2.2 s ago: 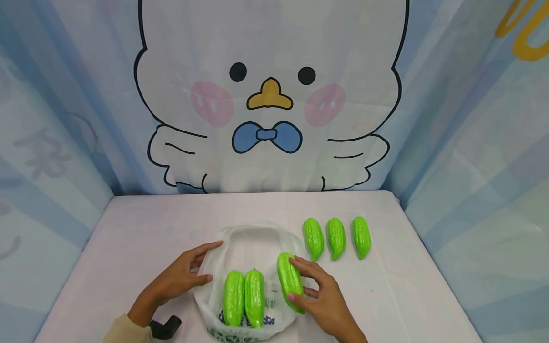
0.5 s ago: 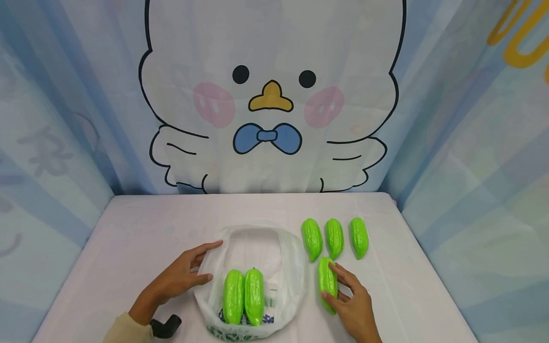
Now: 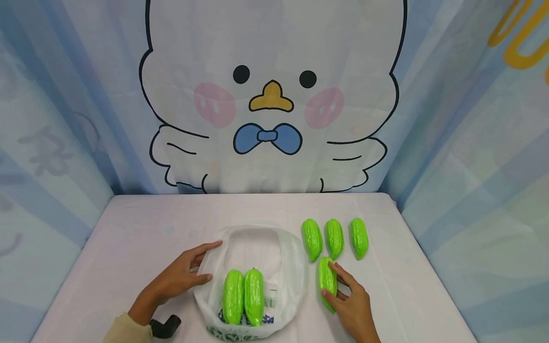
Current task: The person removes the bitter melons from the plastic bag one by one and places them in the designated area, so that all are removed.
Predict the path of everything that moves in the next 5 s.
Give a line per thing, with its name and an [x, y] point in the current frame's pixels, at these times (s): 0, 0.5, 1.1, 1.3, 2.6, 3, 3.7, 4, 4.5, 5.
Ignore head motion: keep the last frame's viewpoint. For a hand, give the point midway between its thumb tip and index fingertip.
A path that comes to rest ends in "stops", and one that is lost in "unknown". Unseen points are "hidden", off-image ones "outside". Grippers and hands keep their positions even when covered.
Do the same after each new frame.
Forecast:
right hand: [325, 274] [326, 272] [329, 269] [329, 268] [287, 270] [267, 281] [253, 293] [251, 295] [251, 293] [254, 291]

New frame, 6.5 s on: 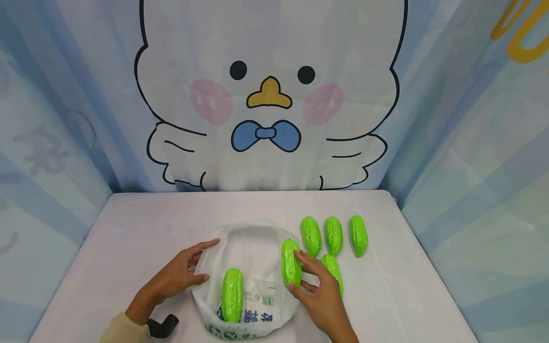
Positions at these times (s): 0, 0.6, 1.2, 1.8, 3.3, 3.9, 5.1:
green bitter melon: [291, 265] [308, 261] [323, 258] [345, 256] [354, 269] [353, 271] [349, 270]
right hand: [292, 265] [309, 262] [324, 259] [345, 257] [356, 268] [356, 269] [348, 260]

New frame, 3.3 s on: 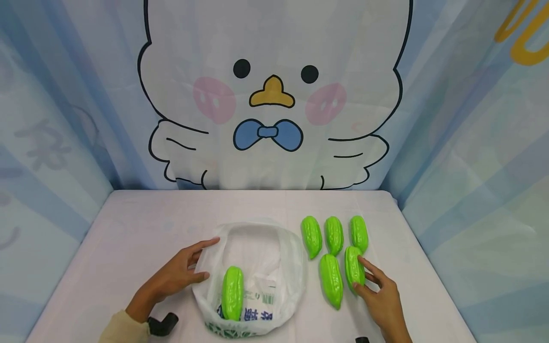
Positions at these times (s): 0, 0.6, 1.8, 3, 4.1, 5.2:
right hand: [356, 268] [356, 269] [348, 260] [304, 264] [267, 271] [234, 282]

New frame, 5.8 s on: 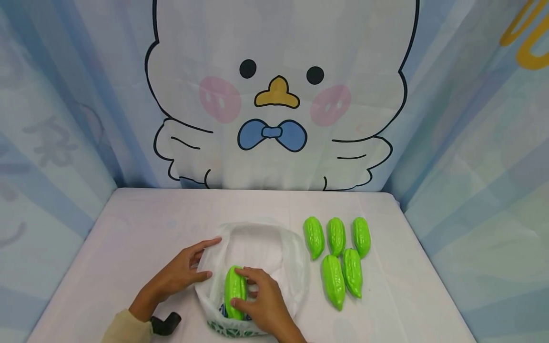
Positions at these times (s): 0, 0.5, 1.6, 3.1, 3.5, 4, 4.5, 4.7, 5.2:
green bitter melon: [236, 293] [236, 293] [254, 284] [292, 275] [308, 273] [325, 271] [341, 270] [348, 271] [362, 273]
right hand: [234, 283] [234, 283] [253, 272] [292, 264] [309, 262] [326, 259] [342, 259] [349, 260] [363, 262]

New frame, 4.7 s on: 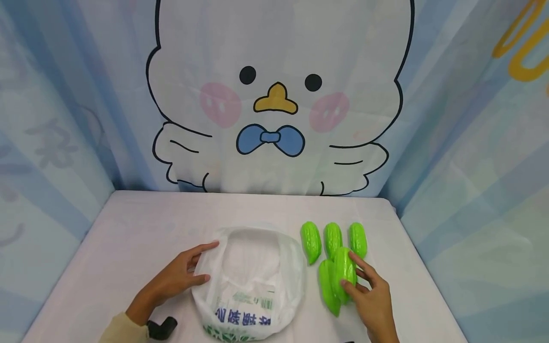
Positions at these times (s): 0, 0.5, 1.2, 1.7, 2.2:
green bitter melon: [345, 275] [359, 277] [372, 278] [376, 282] [377, 282]
right hand: [346, 264] [359, 266] [374, 268] [379, 272] [378, 270]

